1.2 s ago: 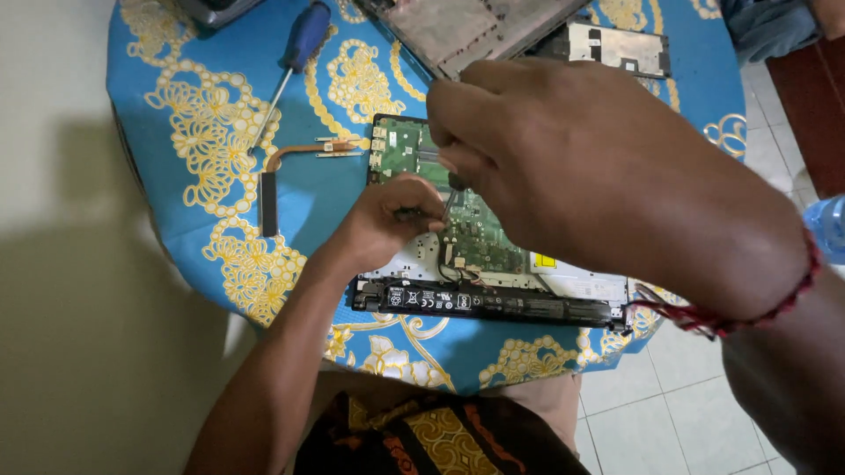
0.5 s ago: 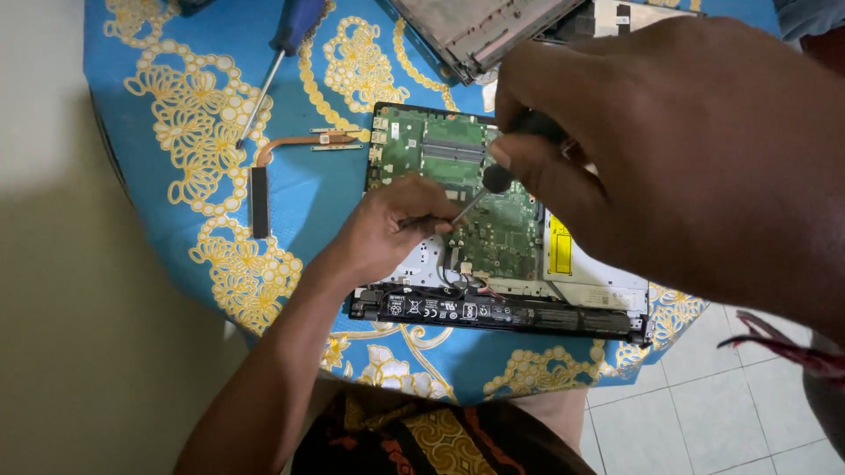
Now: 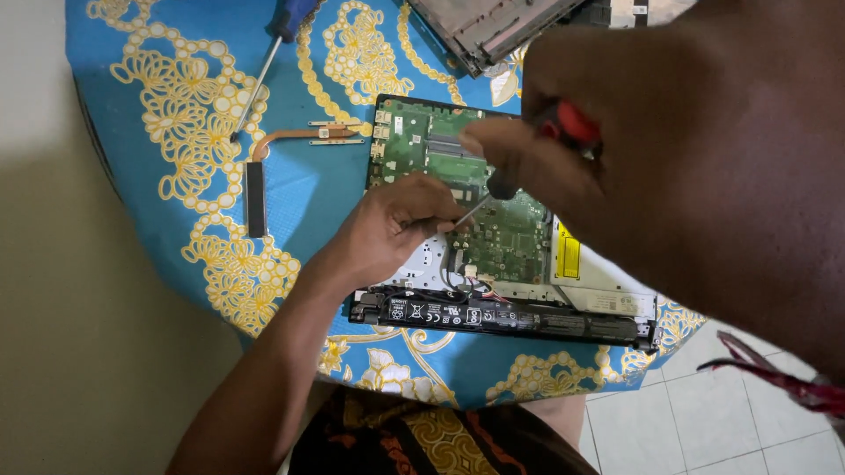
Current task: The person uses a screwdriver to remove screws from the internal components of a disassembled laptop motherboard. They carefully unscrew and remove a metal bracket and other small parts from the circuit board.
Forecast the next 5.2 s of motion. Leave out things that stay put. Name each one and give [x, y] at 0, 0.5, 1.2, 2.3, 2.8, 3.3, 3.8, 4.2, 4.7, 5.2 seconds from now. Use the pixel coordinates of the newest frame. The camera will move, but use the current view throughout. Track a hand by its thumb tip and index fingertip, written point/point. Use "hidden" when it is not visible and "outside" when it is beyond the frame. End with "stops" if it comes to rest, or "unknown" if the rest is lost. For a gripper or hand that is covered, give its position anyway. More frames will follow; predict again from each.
black and red handled screwdriver: [528, 161] [532, 144] [524, 134] [510, 173] [508, 176] [621, 127] [563, 97] [479, 71] [458, 93] [452, 88]
blue handled screwdriver: [276, 44] [276, 44] [276, 44] [276, 44] [276, 44] [276, 44] [279, 40] [272, 48] [436, 113] [499, 118]
left hand: [456, 224]/[471, 221] [457, 219]/[469, 218] [459, 218]/[467, 212] [457, 228]/[458, 227] [454, 235]/[462, 224] [420, 183]/[425, 147] [253, 107]/[246, 104] [236, 107]/[234, 107] [401, 227]/[436, 192] [464, 241]/[491, 218]

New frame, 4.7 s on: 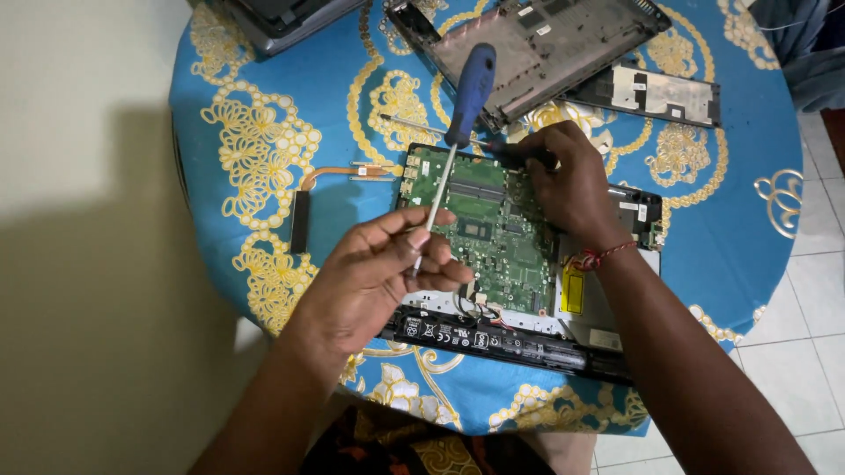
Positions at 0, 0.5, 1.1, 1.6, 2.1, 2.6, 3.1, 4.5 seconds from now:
blue handled screwdriver: [453, 152] [500, 156] [537, 210] [491, 211] [476, 216] [466, 213] [471, 213] [533, 194]
left hand: [419, 241]/[450, 217] [470, 253]/[494, 238] [434, 286]/[429, 230] [426, 276]/[425, 228] [426, 277]/[426, 228] [425, 277]/[425, 230] [449, 266]/[461, 221] [481, 242]/[492, 234]
right hand: [529, 160]/[519, 147] [588, 73]/[553, 42] [564, 180]/[578, 167] [533, 193]/[550, 169] [507, 209]/[533, 186] [496, 228]/[501, 211] [491, 206]/[500, 228] [523, 192]/[520, 132]

